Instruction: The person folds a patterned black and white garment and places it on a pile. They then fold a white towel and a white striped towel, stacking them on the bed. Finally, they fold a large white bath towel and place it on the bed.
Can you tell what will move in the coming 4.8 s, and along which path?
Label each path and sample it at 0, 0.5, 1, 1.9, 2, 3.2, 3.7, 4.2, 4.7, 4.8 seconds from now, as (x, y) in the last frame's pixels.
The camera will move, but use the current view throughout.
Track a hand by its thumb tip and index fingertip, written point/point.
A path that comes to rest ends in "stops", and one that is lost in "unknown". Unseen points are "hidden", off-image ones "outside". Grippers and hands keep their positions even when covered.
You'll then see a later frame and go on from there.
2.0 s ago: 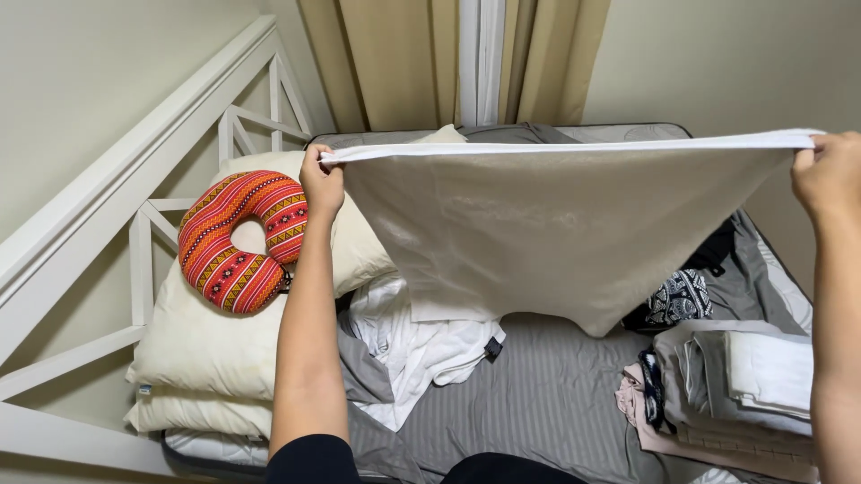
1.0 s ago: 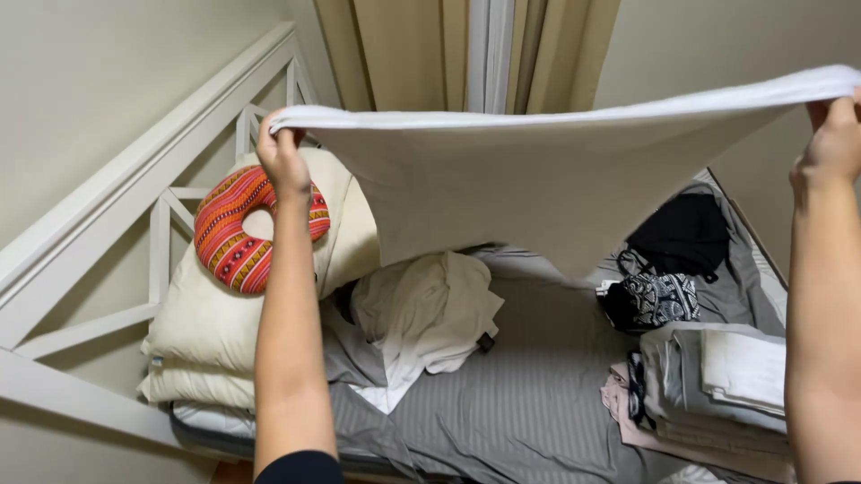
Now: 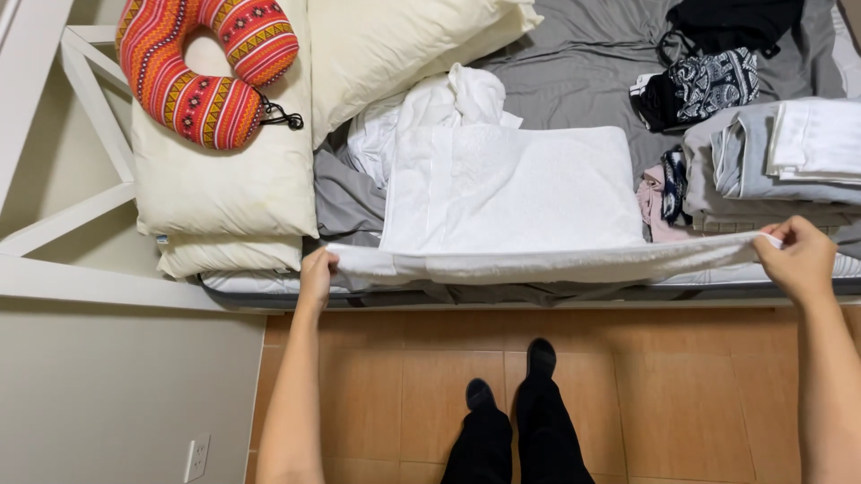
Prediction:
white bath towel with woven band: (518, 222) (517, 207) (498, 217) (495, 197) (495, 200) (455, 166) (439, 162) (453, 186) (464, 179) (470, 178)
left hand: (333, 256)/(340, 256) (358, 173)/(359, 170) (378, 179)/(371, 191) (361, 235)/(358, 247) (362, 245)/(357, 257) (424, 204)/(419, 181) (428, 190)/(437, 181) (430, 157)/(428, 152) (410, 112)/(411, 113) (410, 112)/(410, 112)
right hand: (757, 237)/(770, 249) (714, 158)/(710, 156) (609, 193)/(630, 188) (629, 238)/(639, 249) (624, 245)/(634, 256) (466, 189)/(473, 171) (441, 209)/(434, 189) (497, 251)/(521, 233) (535, 215)/(542, 198) (552, 210)/(560, 198)

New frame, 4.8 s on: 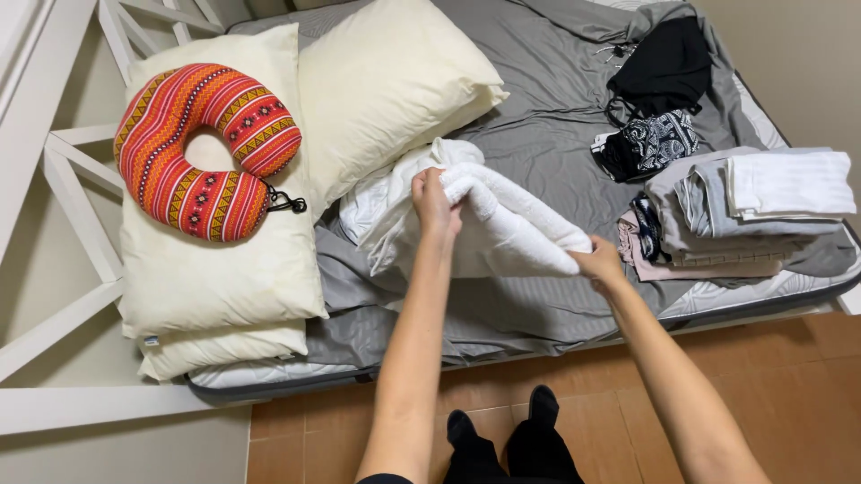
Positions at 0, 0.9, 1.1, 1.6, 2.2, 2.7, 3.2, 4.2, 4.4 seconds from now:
white bath towel with woven band: (491, 226) (576, 154) (563, 128) (540, 240) (535, 230) stops
left hand: (436, 168)/(435, 168) (484, 142)/(496, 143) (483, 161)/(493, 161) (484, 291)/(485, 292) (490, 214)/(483, 216) (474, 223)/(468, 226) (527, 252)/(516, 223) (463, 259)/(478, 236) (463, 260)/(471, 238)
right hand: (569, 251)/(573, 238) (671, 162)/(648, 145) (650, 175)/(633, 142) (594, 311)/(573, 288) (562, 254)/(571, 234) (547, 262)/(559, 237) (527, 231)/(537, 204) (596, 269)/(584, 248) (596, 265)/(592, 240)

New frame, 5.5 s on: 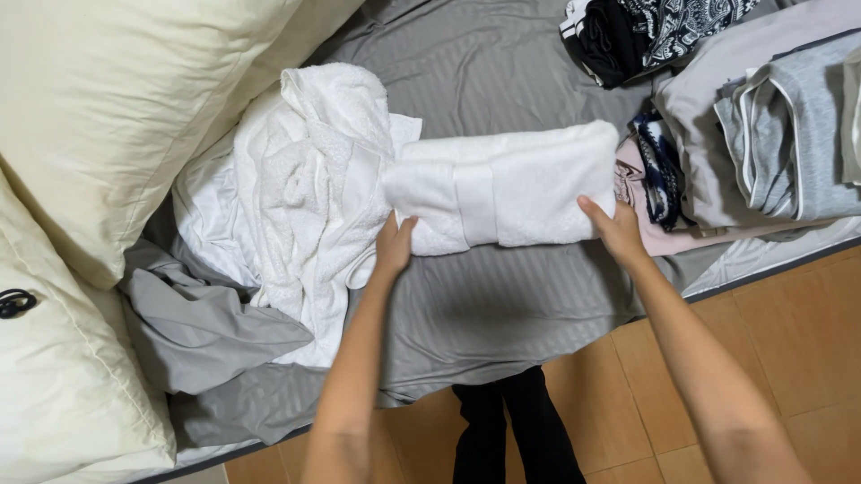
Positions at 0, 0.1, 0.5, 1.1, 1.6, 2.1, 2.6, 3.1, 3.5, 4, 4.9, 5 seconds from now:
white bath towel with woven band: (502, 188) (504, 190) (511, 196) (510, 200) (512, 197) (499, 202) (499, 208) (503, 210) (499, 209) (499, 201) (508, 203) (510, 201)
left hand: (420, 219)/(412, 208) (422, 210)/(412, 206) (422, 189)/(410, 210) (438, 178)/(423, 167) (440, 158)/(427, 162) (423, 161)/(402, 172) (428, 182)/(420, 183) (503, 205)/(481, 174) (499, 187)/(470, 167) (471, 165)/(463, 149) (495, 176)/(447, 154) (486, 175)/(434, 158)
right hand: (583, 202)/(582, 205) (579, 191)/(587, 198) (594, 182)/(596, 204) (573, 168)/(586, 157) (586, 159)/(605, 159) (557, 157)/(579, 153) (560, 163)/(584, 158) (523, 184)/(538, 183) (545, 162)/(568, 173) (547, 147)/(573, 157) (534, 182)/(570, 144) (544, 175)/(604, 139)

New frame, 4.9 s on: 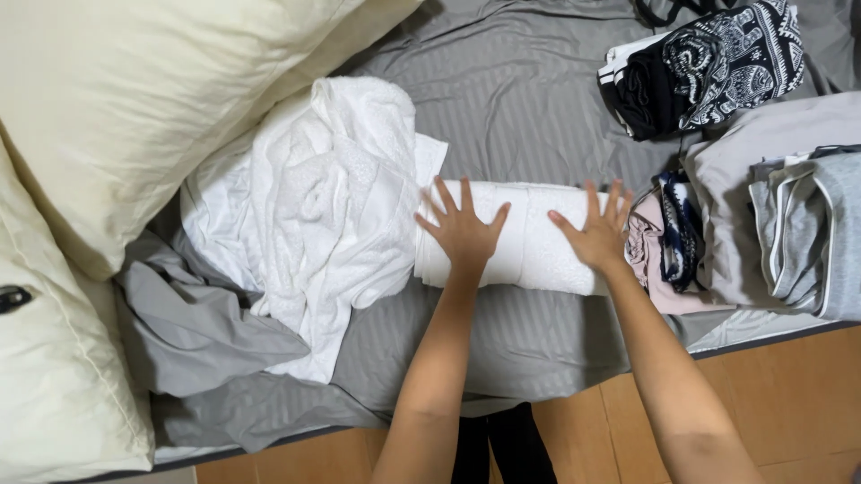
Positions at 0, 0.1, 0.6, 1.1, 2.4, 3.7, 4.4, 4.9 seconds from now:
white bath towel with woven band: (519, 237) (522, 234) (549, 258) (567, 229) hidden hidden hidden hidden
white towel with black tag: (336, 204) (336, 204) (336, 204) (336, 204) (359, 151) hidden outside hidden
left hand: (509, 206)/(462, 178) (500, 205)/(448, 179) (474, 228)/(439, 210) (436, 230)/(473, 235) (388, 237)/(379, 222) (344, 229)/(345, 216) outside (280, 302)/(224, 272)
right hand: (548, 217)/(589, 181) (559, 211)/(625, 181) (623, 247)/(609, 247) (663, 251)/(642, 232) (489, 189)/(514, 186) (341, 234)/(340, 219) outside (325, 241)/(304, 225)

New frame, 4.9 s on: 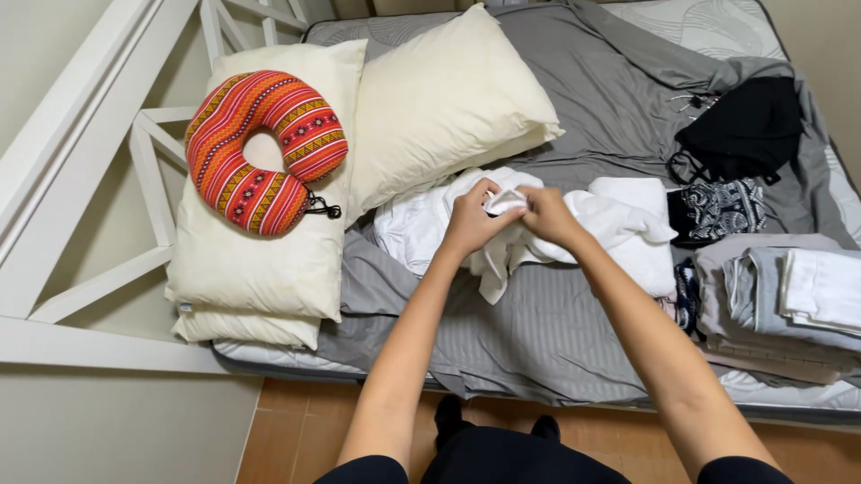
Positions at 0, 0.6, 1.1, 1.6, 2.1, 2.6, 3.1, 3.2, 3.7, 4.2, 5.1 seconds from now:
white towel with black tag: (538, 226) (587, 190) (570, 192) (543, 241) (471, 242) (496, 242) (528, 262) (520, 257) (527, 239) (507, 256) (536, 245)
left hand: (518, 210)/(499, 197) (518, 291)/(517, 279) (350, 135)/(351, 116) (539, 256)/(538, 239) (355, 198)/(354, 190) (439, 209)/(414, 185) (529, 230)/(531, 206) (507, 211)/(509, 184) (538, 238)/(501, 166) (484, 201)/(477, 189) (508, 168)/(505, 165)
right hand: (519, 211)/(513, 201) (750, 98)/(744, 108) (777, 144)/(771, 150) (546, 260)/(543, 245) (553, 263)/(560, 244) (534, 171)/(543, 162) (534, 260)/(531, 252) (542, 272)/(535, 264) (592, 171)/(587, 168) (584, 258)/(572, 242) (639, 205)/(619, 200)

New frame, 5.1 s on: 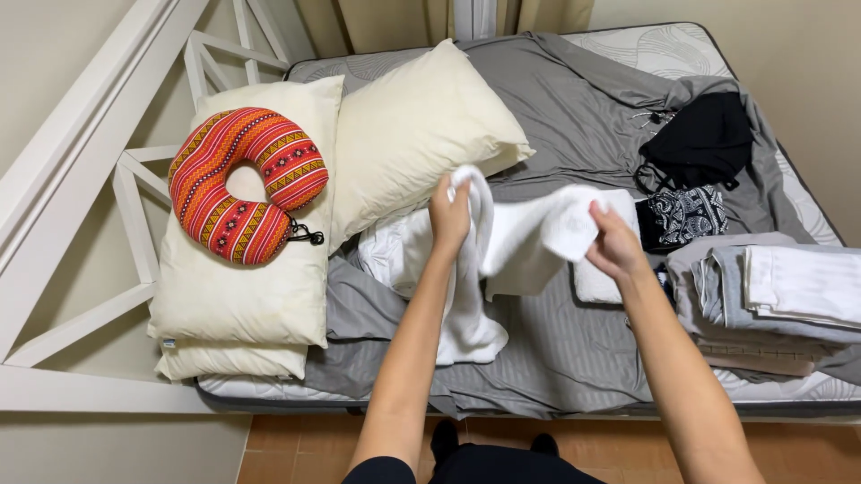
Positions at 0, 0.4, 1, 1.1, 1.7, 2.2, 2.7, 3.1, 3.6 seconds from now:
white towel with black tag: (498, 249) (484, 248) (491, 246) (489, 247) (495, 274) (455, 261) (456, 277) (463, 278) (491, 276)
left hand: (465, 180)/(463, 178) (490, 245)/(480, 226) (496, 248)/(500, 231) (509, 255)/(503, 230) (469, 215)/(474, 197) (335, 200)/(329, 184) (477, 248)/(482, 265) (501, 269)/(506, 269) (460, 270)/(460, 264)
right hand: (588, 204)/(570, 201) (550, 243)/(573, 219) (510, 247)/(508, 246) (508, 245)/(507, 247) (516, 303)/(522, 289) (590, 217)/(597, 202) (489, 298)/(472, 281) (522, 237)/(518, 252) (578, 198)/(579, 195)

